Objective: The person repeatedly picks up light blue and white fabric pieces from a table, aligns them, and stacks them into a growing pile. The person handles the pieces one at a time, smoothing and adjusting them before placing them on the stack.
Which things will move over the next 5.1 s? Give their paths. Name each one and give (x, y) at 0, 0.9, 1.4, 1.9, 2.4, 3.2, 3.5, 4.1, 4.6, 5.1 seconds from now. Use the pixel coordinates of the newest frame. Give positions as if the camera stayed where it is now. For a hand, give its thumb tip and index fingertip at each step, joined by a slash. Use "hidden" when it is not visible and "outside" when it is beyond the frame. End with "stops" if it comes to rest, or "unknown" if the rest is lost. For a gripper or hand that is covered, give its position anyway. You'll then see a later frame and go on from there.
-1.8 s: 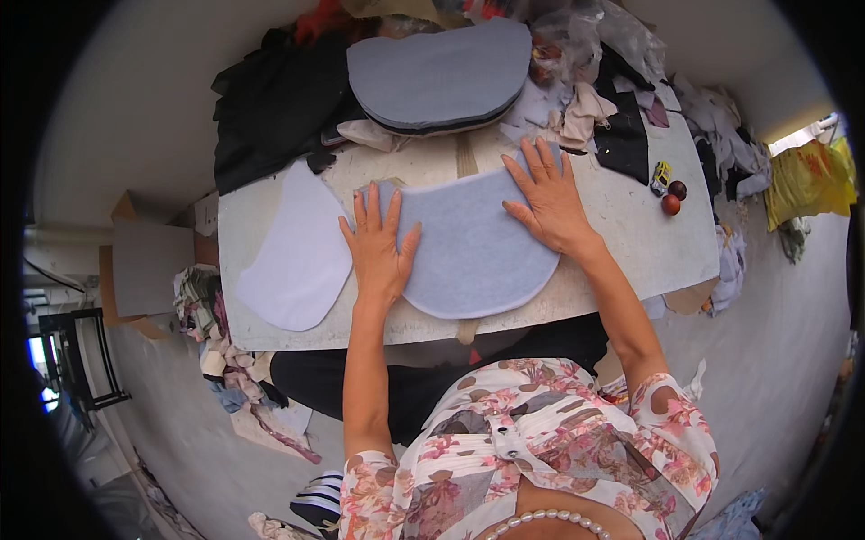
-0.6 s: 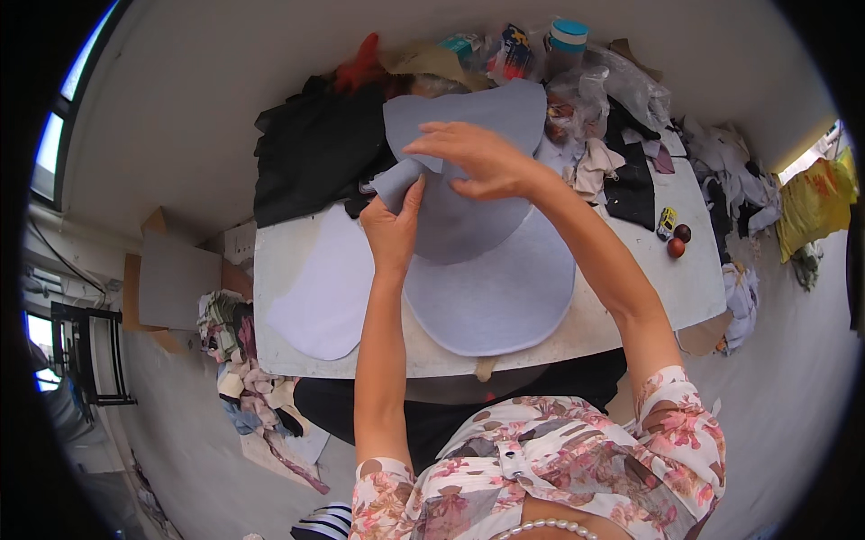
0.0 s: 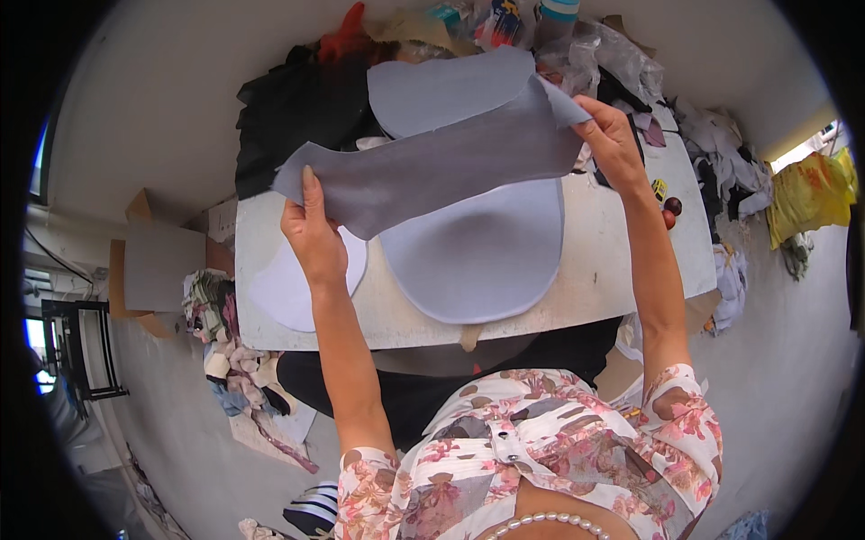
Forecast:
grey-blue curved fabric piece: (435, 167) (464, 258) stops
sheer white fabric piece: (295, 281) (295, 281) (295, 281) (295, 281) (295, 281) (302, 263) (312, 196) (372, 300) (380, 314) (420, 321)
left hand: (305, 176)/(323, 171) (373, 214)/(379, 232) (384, 214)/(372, 233) (416, 229)/(388, 200) (408, 235)/(386, 205) (284, 308)/(266, 300) (291, 307)/(270, 299) (336, 311)/(338, 269) (335, 317)/(331, 303) (325, 297)/(329, 299)
right hand: (568, 115)/(555, 118) (551, 192)/(546, 198) (549, 191)/(560, 193) (522, 205)/(532, 162) (486, 194)/(487, 165) (310, 282)/(313, 282) (361, 145)/(351, 155) (411, 328)/(413, 323) (382, 289)/(350, 276) (544, 248)/(551, 237)

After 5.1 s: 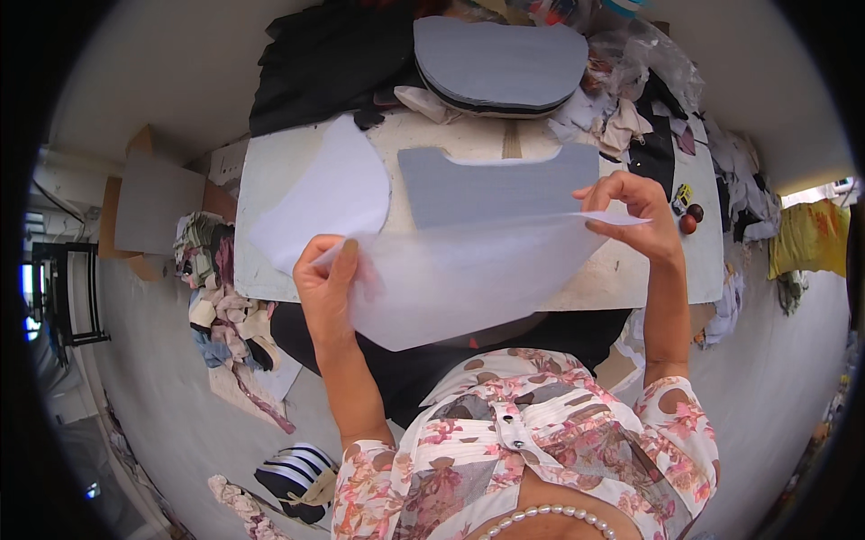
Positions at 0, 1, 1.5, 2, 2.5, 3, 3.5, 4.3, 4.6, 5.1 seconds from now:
sheer white fabric piece: (466, 277) (504, 224) (508, 223) (508, 223) (508, 223) (508, 223) (508, 223) hidden hidden hidden
grey-blue curved fabric piece: (500, 63) (500, 63) (500, 63) (500, 63) (485, 94) (482, 139) (512, 188) (501, 223) stops
left hand: (351, 240)/(354, 243) (413, 171)/(403, 181) (456, 199)/(438, 163) (434, 171)/(417, 144) (413, 97)/(431, 101) (403, 110)/(403, 92) (353, 150)/(369, 139) (410, 167)/(398, 181) (412, 166)/(396, 175) (469, 201)/(450, 162)
right hand: (589, 225)/(597, 216) (579, 171)/(591, 175) (541, 201)/(551, 156) (479, 94)/(486, 85) (494, 138)/(492, 134) (554, 102)/(544, 90) (644, 138)/(622, 130) (582, 167)/(596, 176) (581, 168)/(596, 166) (530, 221)/(538, 174)

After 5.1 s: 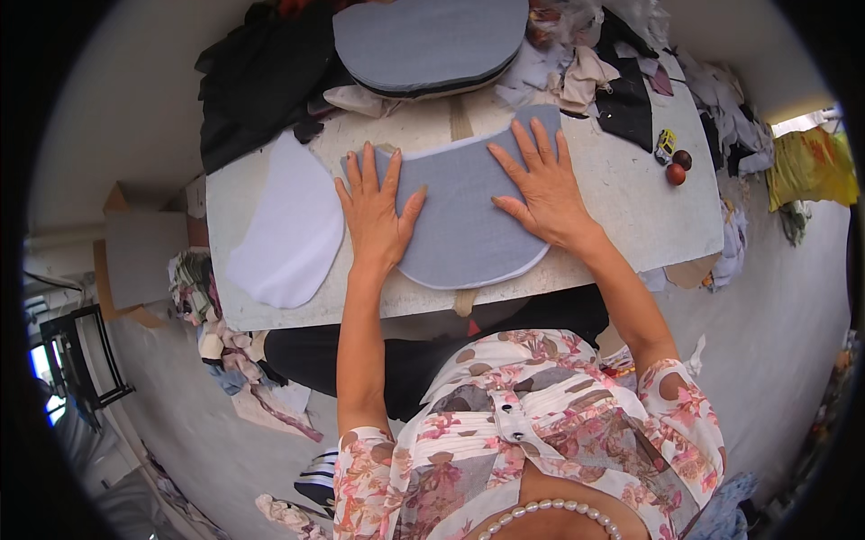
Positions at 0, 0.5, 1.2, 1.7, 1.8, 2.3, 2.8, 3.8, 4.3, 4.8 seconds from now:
sheer white fabric piece: (288, 229) (288, 229) (284, 223) (348, 119) (388, 140) (392, 257) (389, 279) (458, 259) (454, 235) (459, 214)
left hand: (423, 193)/(395, 155) (325, 234)/(313, 215) (266, 276)/(246, 273) (267, 279)/(244, 276) (272, 277)/(252, 271) (322, 304)/(331, 237) (333, 279)/(336, 263) (353, 208)/(354, 210) (343, 195)/(349, 202) (354, 178)/(351, 183)
right hand: (493, 200)/(492, 147) (351, 227)/(345, 208) (293, 252)/(296, 250) (371, 53)/(357, 69) (412, 80)/(398, 91) (432, 292)/(429, 286) (395, 298)/(367, 271) (546, 184)/(535, 143) (563, 150)/(552, 127) (551, 116)/(550, 90)

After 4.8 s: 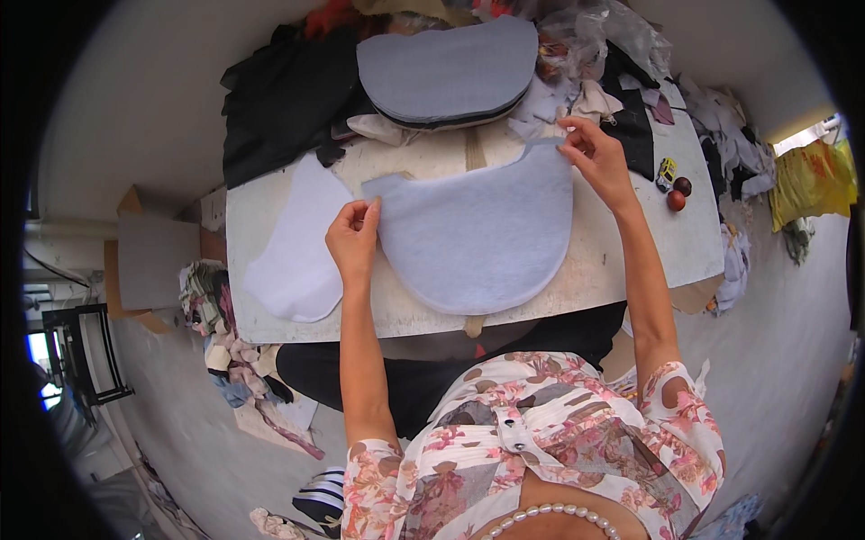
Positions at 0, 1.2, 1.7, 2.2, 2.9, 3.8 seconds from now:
red plum: (676, 200) (676, 200) (671, 199) (651, 338) hidden (661, 218)
left hand: (376, 203)/(372, 207) (429, 229)/(407, 193) unknown
right hand: (561, 149)/(560, 124) (505, 219)/(501, 172) (662, 207)/(676, 192) (682, 359)/(620, 314) (667, 533)/outside (667, 212)/(656, 212)

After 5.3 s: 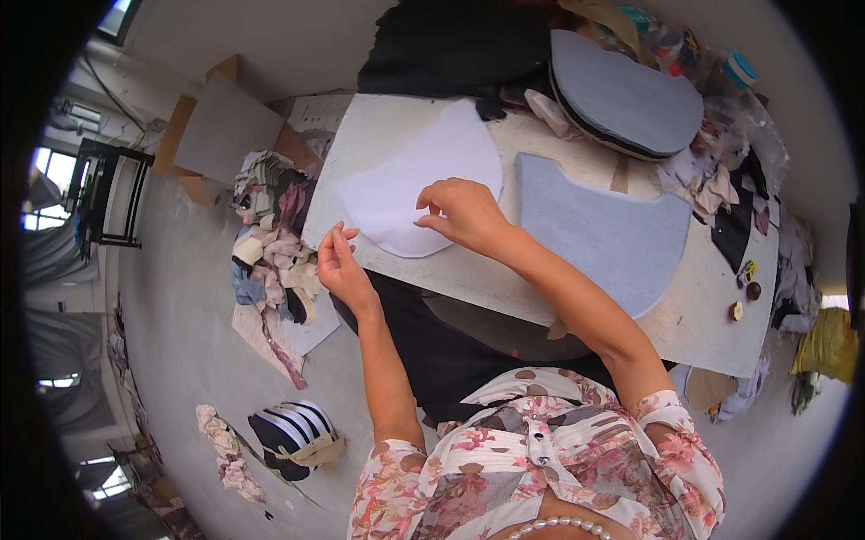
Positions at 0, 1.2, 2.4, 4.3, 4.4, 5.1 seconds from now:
sheer white fabric piece: (419, 182) (655, 163) (424, 196) stops
grey-blue curved fabric piece: (626, 94) (626, 94) (625, 96) (641, 269) (636, 264) (601, 251)
left hand: (337, 234)/(341, 226) (399, 220)/(403, 210) (316, 212)/(292, 206) (496, 184)/(505, 175) (499, 181)/(507, 174) (515, 173)/(501, 176)
right hand: (423, 220)/(428, 213) (679, 174)/(661, 160) (594, 99)/(595, 100) (724, 246)/(713, 228) (720, 243)/(710, 226) (667, 216)/(680, 224)

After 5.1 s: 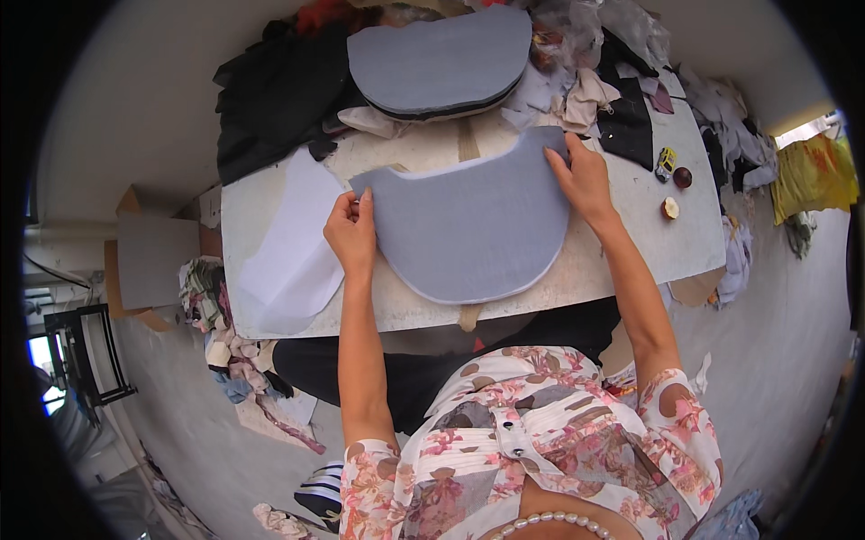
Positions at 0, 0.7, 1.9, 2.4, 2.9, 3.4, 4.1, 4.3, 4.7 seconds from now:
sheer white fabric piece: (291, 254) (291, 254) (307, 264) (251, 331) (339, 324) (467, 274) (476, 230) (472, 232) (473, 245)
grey-blue curved fabric piece: (468, 229) (441, 231) stops
left hand: (369, 191)/(361, 198) (417, 213)/(395, 178) (247, 292)/(242, 294) (241, 356)/(222, 331) (272, 370)/(260, 370) (351, 236)/(356, 230) (380, 202)/(379, 205) (377, 207)/(374, 205) (375, 230)/(379, 217)
right hand: (545, 151)/(564, 151) (510, 190)/(513, 143) (334, 306)/(331, 299) (271, 295)/(234, 299) (437, 265)/(440, 244) (568, 195)/(576, 175) (571, 171)/(571, 136) (576, 166)/(570, 123) (514, 177)/(491, 158)

